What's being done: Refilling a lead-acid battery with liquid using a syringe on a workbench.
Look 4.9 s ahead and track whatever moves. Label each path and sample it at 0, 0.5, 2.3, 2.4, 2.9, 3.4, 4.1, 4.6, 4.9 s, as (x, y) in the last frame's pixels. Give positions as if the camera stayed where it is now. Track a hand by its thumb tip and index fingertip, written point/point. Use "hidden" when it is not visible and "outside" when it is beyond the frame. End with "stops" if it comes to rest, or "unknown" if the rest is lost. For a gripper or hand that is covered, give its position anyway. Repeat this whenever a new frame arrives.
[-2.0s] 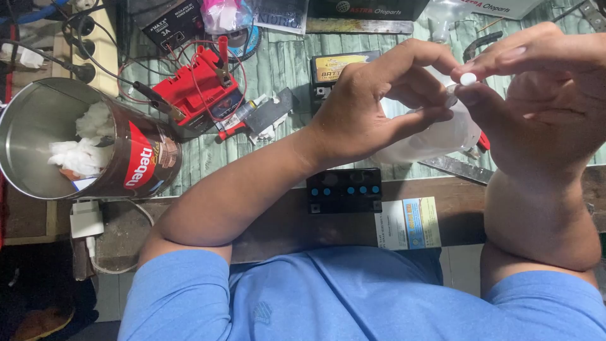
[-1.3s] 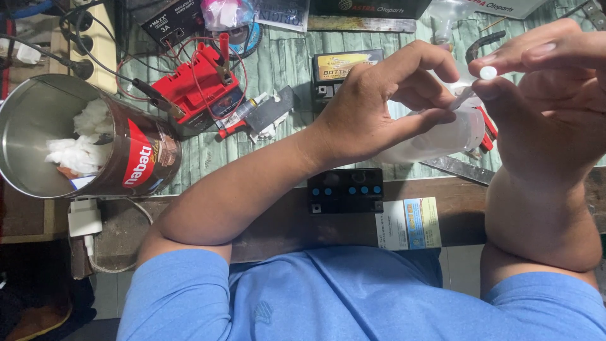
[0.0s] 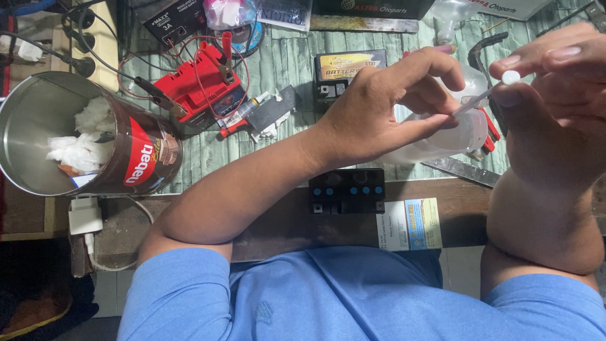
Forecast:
thin clear syringe with white plunger: (473, 101) (464, 99) (477, 144) (416, 157) (367, 177) (364, 178) (357, 179) (352, 180) (359, 178)
left hand: (453, 122)/(454, 90) (452, 124)/(459, 85) (423, 61)/(424, 53) (420, 65)/(423, 58) (418, 80)/(417, 79) (416, 85)/(418, 82) (416, 85)/(417, 83) stops
right hand: (497, 81)/(555, 62) (464, 104)/(524, 51) (466, 152)/(480, 136) (415, 169)/(484, 139) (372, 193)/(399, 170) (370, 193)/(391, 170) (361, 192)/(360, 177) (355, 190)/(360, 180) (362, 190)/(373, 175)

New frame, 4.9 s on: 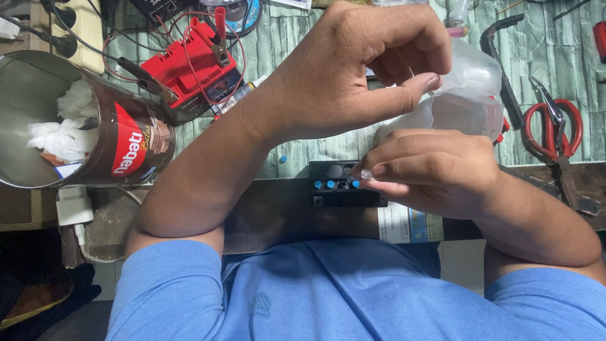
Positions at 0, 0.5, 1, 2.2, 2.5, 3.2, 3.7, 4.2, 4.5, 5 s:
thin clear syringe with white plunger: (365, 175) (538, 124) (482, 87) (485, 91) (489, 92) (492, 96) (484, 74) (501, 72) (510, 72) (518, 74)
left hand: (436, 77)/(438, 76) (469, 106)/(466, 95) (474, 113)/(475, 79) (472, 113)/(436, 93) (471, 116)/(440, 98) (468, 118)/(442, 101) (470, 103)/(448, 93) (465, 99)/(444, 93) (472, 100)/(450, 88) (472, 101)/(440, 92)
right hand: (368, 188)/(380, 173) (549, 111)/(536, 125) (491, 64)/(532, 47) (509, 58)/(547, 56) (522, 62)/(562, 56) (532, 67)/(573, 62) (479, 80)/(553, 15) (479, 84)/(580, 1) (486, 81)/(585, 11) (502, 79)/outside

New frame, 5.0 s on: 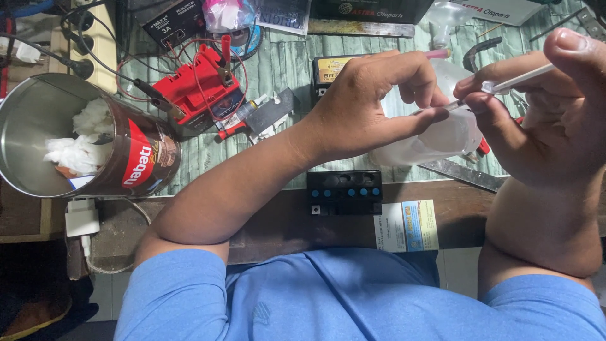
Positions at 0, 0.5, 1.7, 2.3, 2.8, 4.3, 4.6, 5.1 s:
thin clear syringe with white plunger: (485, 90) (492, 89) (394, 175) (363, 181) (355, 185) (469, 163) (526, 148) (494, 140)
left hand: (449, 113)/(420, 106) (444, 108)/(425, 109) (428, 96)/(392, 91) (425, 106)/(392, 100) (426, 111)/(393, 102) (434, 151)/(421, 134) (455, 162)/(450, 137) (461, 148)/(453, 136)
right hand: (475, 94)/(551, 38) (483, 94)/(562, 35) (393, 180)/(430, 157) (366, 192)/(391, 174) (358, 192)/(373, 175) (473, 163)/(518, 155) (556, 156)/(598, 145) (488, 136)/(526, 138)

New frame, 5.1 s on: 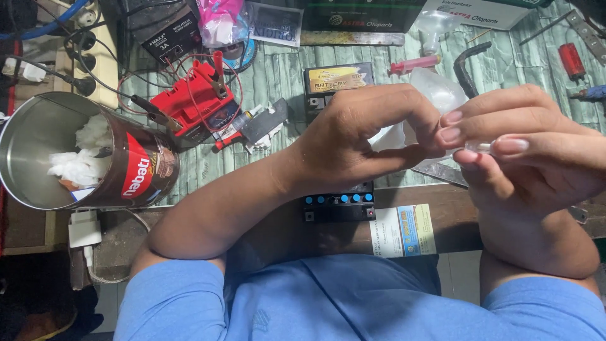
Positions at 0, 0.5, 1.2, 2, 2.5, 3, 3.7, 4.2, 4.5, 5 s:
thin clear syringe with white plunger: (471, 147) (452, 144) (458, 144) (444, 143) (444, 143) (443, 142) (438, 145) (440, 131) (438, 116) (431, 110)
left hand: (440, 155)/(430, 143) (440, 147)/(431, 137) (438, 150)/(444, 136) (436, 152)/(448, 130) (441, 157)/(452, 128) (440, 159)/(453, 132) (424, 155)/(445, 134) (424, 140)/(431, 133) (422, 132)/(431, 121) (423, 127)/(426, 117)
right hand: (466, 142)/(502, 144) (454, 146)/(478, 137) (468, 156)/(452, 120) (456, 155)/(442, 128) (454, 156)/(441, 128) (450, 158)/(440, 127) (450, 158)/(440, 128) (460, 138)/(453, 122) (451, 125)/(457, 106) (436, 111)/(449, 89)

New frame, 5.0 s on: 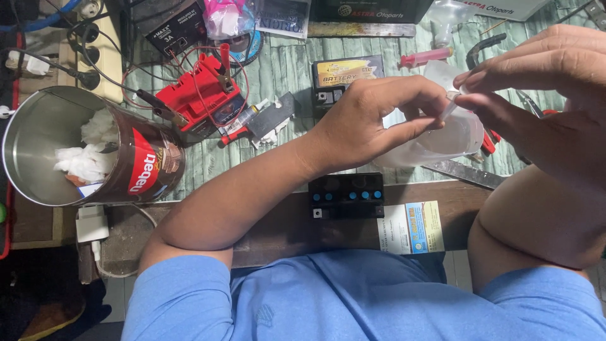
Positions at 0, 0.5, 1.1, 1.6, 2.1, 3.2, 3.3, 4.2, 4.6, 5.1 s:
thin clear syringe with white plunger: (449, 105) (456, 101) (457, 99) (460, 99) (459, 101) (460, 103) (459, 103) (458, 105) (456, 97) (445, 100)
left hand: (439, 123)/(443, 112) (441, 126)/(442, 94) (440, 130)/(439, 98) (440, 130)/(438, 102) (439, 132)/(437, 104) (442, 133)/(439, 105) (441, 132)/(439, 104) (442, 134)/(440, 105) (443, 137)/(446, 88) (443, 132)/(441, 83)
right hand: (454, 106)/(468, 83) (455, 83)/(473, 75) (467, 79)/(509, 55) (478, 75)/(514, 54) (475, 82)/(514, 55) (474, 82)/(512, 57) (474, 81)/(513, 57) (474, 84)/(504, 56) (449, 129)/(464, 38) (447, 118)/(443, 54)

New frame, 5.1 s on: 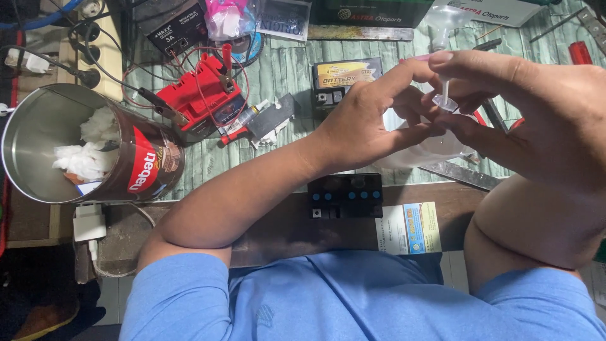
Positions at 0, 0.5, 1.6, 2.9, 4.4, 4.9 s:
thin clear syringe with white plunger: (444, 101) (458, 99) (367, 170) (338, 181) (339, 184) hidden
left hand: (442, 133)/(440, 85) (435, 123)/(441, 77) (366, 184)/(409, 132) (335, 193)/(362, 154) (335, 194)/(352, 158) (336, 193)/(356, 157)
right hand: (445, 119)/(443, 57) (453, 112)/(485, 58) (379, 188)/(385, 144) (360, 191)/(341, 166) (359, 188)/(339, 174) (358, 187)/(338, 180)

